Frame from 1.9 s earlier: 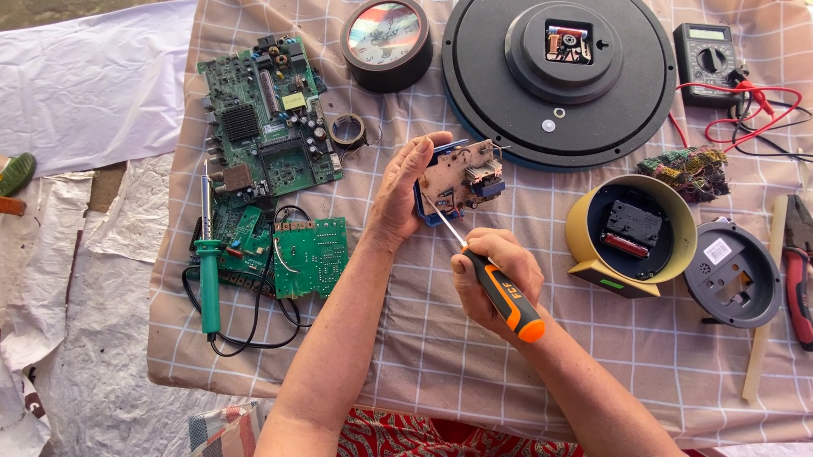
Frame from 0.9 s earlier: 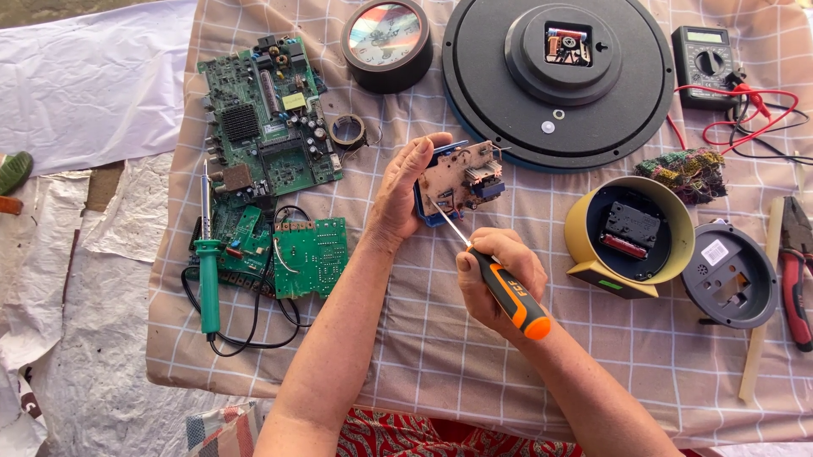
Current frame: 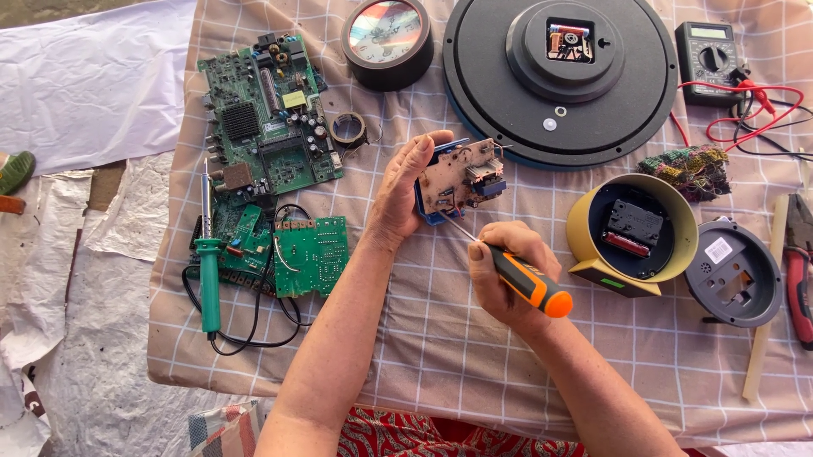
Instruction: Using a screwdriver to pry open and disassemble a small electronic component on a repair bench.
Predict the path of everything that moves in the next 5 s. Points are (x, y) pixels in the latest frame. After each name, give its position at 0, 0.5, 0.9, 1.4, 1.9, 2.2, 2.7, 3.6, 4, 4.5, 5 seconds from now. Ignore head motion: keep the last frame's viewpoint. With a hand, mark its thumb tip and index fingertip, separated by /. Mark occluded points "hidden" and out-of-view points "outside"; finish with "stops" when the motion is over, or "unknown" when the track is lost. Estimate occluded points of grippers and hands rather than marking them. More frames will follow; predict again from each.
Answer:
orange and black screwdriver: (512, 269) (526, 259) (540, 240) (546, 238) (539, 248) (609, 204) (559, 195) (547, 189) (541, 190) stops
right hand: (476, 243)/(491, 241) (492, 231)/(506, 230) (513, 217)/(525, 218) (519, 212)/(530, 215) (512, 219)/(523, 226) (585, 187)/(568, 212) (542, 170)/(541, 186) (537, 174)/(525, 180) (532, 175)/(520, 181) stops

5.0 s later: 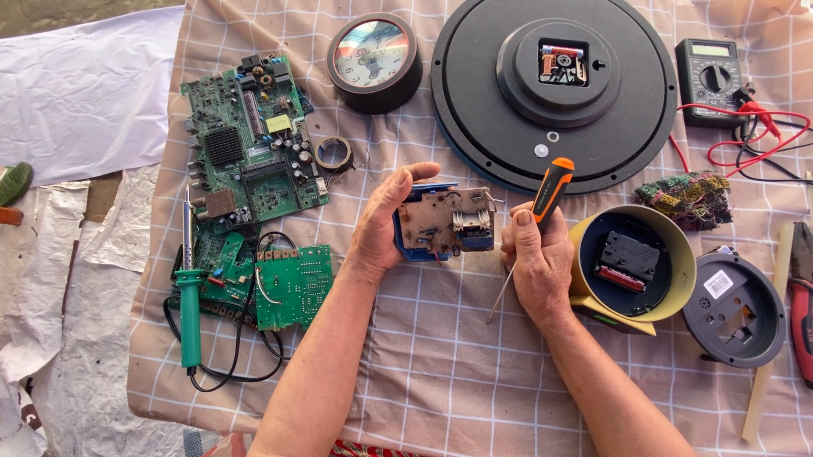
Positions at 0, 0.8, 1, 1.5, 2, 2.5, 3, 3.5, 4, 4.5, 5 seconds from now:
small tan circuit board with blue casing: (445, 221) (443, 214) (444, 216) (446, 216) (444, 216) (444, 215) (443, 215) (446, 216) (457, 213) (430, 189) (433, 169)
orange and black screwdriver: (535, 225) (602, 236) (611, 258) (617, 268) (611, 268) (612, 269) (603, 270) (599, 268) (561, 213) (504, 207) (501, 187)
left hand: (406, 176)/(432, 170) (403, 169)/(434, 164) (404, 170)/(434, 165) (406, 169)/(436, 165) (405, 170)/(436, 166) (405, 169)/(435, 166) (405, 169)/(434, 165) (406, 169)/(436, 165) (418, 172)/(433, 163) (389, 151)/(398, 144) (454, 182)/(423, 139)
right hand: (524, 208)/(512, 215) (592, 231)/(587, 215) (594, 247)/(605, 226) (598, 267)/(612, 245) (581, 266)/(590, 247) (581, 266)/(593, 249) (567, 265)/(580, 248) (572, 261)/(583, 246) (534, 216)/(556, 197) (489, 221)/(514, 193) (487, 208)/(512, 178)

